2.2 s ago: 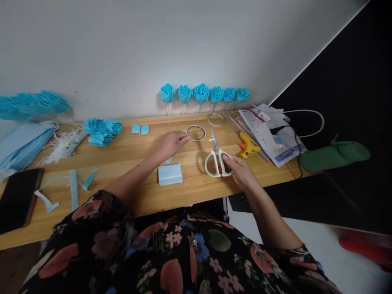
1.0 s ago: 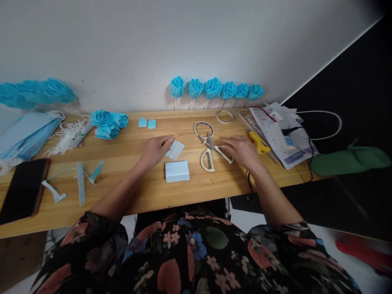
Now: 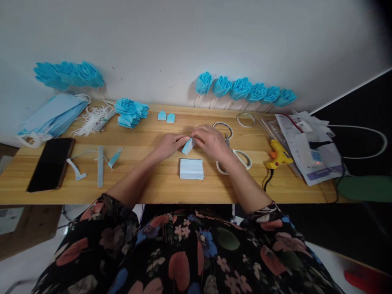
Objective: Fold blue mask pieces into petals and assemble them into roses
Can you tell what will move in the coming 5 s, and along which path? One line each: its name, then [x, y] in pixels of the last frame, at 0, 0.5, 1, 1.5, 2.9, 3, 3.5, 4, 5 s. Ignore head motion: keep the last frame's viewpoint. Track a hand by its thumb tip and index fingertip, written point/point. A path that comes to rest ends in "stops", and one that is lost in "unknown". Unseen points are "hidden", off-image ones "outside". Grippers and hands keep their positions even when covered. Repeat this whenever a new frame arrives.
small blue mask piece: [188, 146] [195, 143] [196, 143] [187, 131] [189, 129] [190, 129] [195, 133] [195, 135] [195, 144]
left hand: [190, 139]/[184, 149] [193, 143]/[188, 148] [194, 142]/[189, 150] [187, 130]/[188, 134] [192, 136]/[190, 142] [192, 136]/[189, 142] [192, 135]/[188, 140] [192, 136]/[190, 144] [195, 138]/[192, 145]
right hand: [195, 139]/[190, 139] [197, 134]/[193, 130] [199, 135]/[193, 130] [195, 143]/[185, 135] [196, 136]/[196, 133] [196, 136]/[195, 126] [193, 140]/[191, 133] [195, 136]/[192, 132] [198, 141]/[194, 141]

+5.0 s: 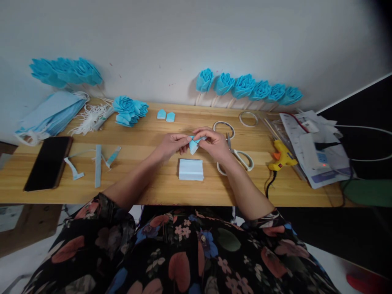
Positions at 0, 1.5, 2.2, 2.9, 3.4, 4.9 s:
small blue mask piece: [194, 145] [196, 136] [197, 143] [194, 136] [194, 137] [191, 133]
right hand: [198, 141]/[194, 141] [196, 135]/[202, 142] [202, 130]/[202, 138] [194, 138]/[201, 144] [194, 137]/[199, 143] [194, 139]/[196, 137]

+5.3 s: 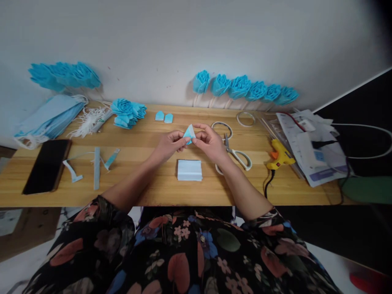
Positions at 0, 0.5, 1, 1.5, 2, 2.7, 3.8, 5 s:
small blue mask piece: [189, 134] [188, 134] [189, 137] [191, 145] [191, 144] [190, 142] stops
left hand: [192, 139]/[186, 142] [191, 140]/[184, 142] [193, 142]/[188, 144] [196, 146]/[188, 150] [194, 143]/[189, 146] [194, 141]/[188, 144] [192, 137]/[187, 143] [191, 139]/[187, 142]
right hand: [192, 140]/[192, 127] [191, 140]/[189, 128] [191, 142]/[188, 136] [191, 142]/[191, 141] [195, 140]/[186, 140] [197, 138]/[186, 135] [192, 139]/[195, 143] [193, 139]/[194, 142]

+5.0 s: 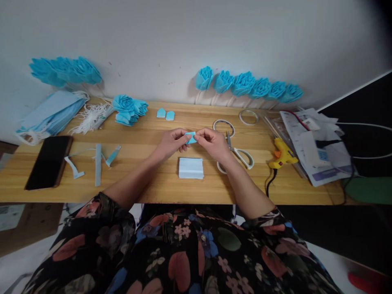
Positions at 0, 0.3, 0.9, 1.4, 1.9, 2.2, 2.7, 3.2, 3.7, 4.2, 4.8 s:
small blue mask piece: [191, 138] [190, 137] [189, 137] [191, 137] [192, 138] [193, 141] [193, 143] [193, 143] [192, 141] [194, 144] [195, 146]
left hand: [194, 136]/[189, 140] [191, 137]/[187, 140] [191, 136]/[187, 139] [192, 136]/[188, 140] [192, 138]/[189, 142] [193, 140]/[190, 144] [193, 143]/[190, 146] [193, 142]/[190, 146] [192, 141]/[189, 145] [195, 144]/[192, 147] [195, 147]/[191, 149]
right hand: [195, 137]/[196, 140] [198, 133]/[199, 137] [230, 145]/[227, 144] [226, 142]/[224, 142] [238, 138]/[234, 139] [211, 143]/[205, 143] [203, 146]/[198, 146] [201, 147]/[196, 147] [200, 149]/[194, 146] [196, 147]/[196, 133] [220, 132]/[217, 123]

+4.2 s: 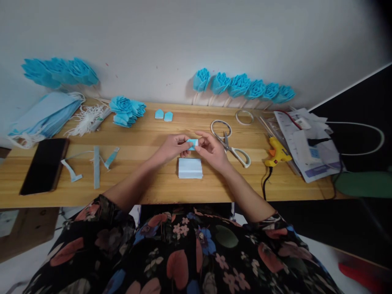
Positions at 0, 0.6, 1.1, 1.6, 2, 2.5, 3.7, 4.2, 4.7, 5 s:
right hand: [195, 147]/[194, 133] [218, 132]/[215, 124] [224, 140]/[221, 138] [229, 136]/[225, 137] [206, 144]/[200, 144] [200, 147]/[194, 145] [203, 143]/[199, 135] [199, 142]/[199, 130] [199, 143]/[198, 132] [199, 143]/[197, 132]

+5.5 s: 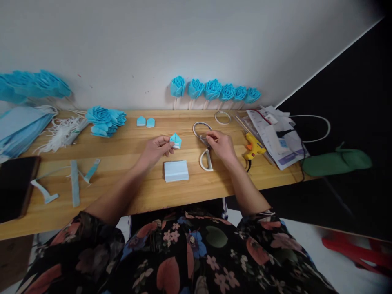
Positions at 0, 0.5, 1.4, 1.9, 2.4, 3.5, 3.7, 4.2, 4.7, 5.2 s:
small blue mask piece: [176, 141] [178, 142] [179, 147] [179, 147] [178, 146] [173, 138] [171, 145] [171, 147] [172, 148] [173, 151]
left hand: [176, 144]/[174, 144] [175, 142]/[175, 144] [177, 144]/[175, 149] [177, 145]/[176, 149] [177, 144]/[177, 147] [170, 135]/[172, 140] [175, 141]/[172, 144] [173, 141]/[169, 146] [173, 142]/[170, 147] [171, 146]/[170, 148]
right hand: [208, 137]/[204, 134] [203, 136]/[201, 137] [189, 148]/[183, 146] [188, 149]/[182, 147] [187, 149]/[181, 148] [176, 138]/[175, 130] [174, 145]/[172, 132] [176, 145]/[171, 138] [175, 148]/[177, 151] [175, 150]/[177, 153]

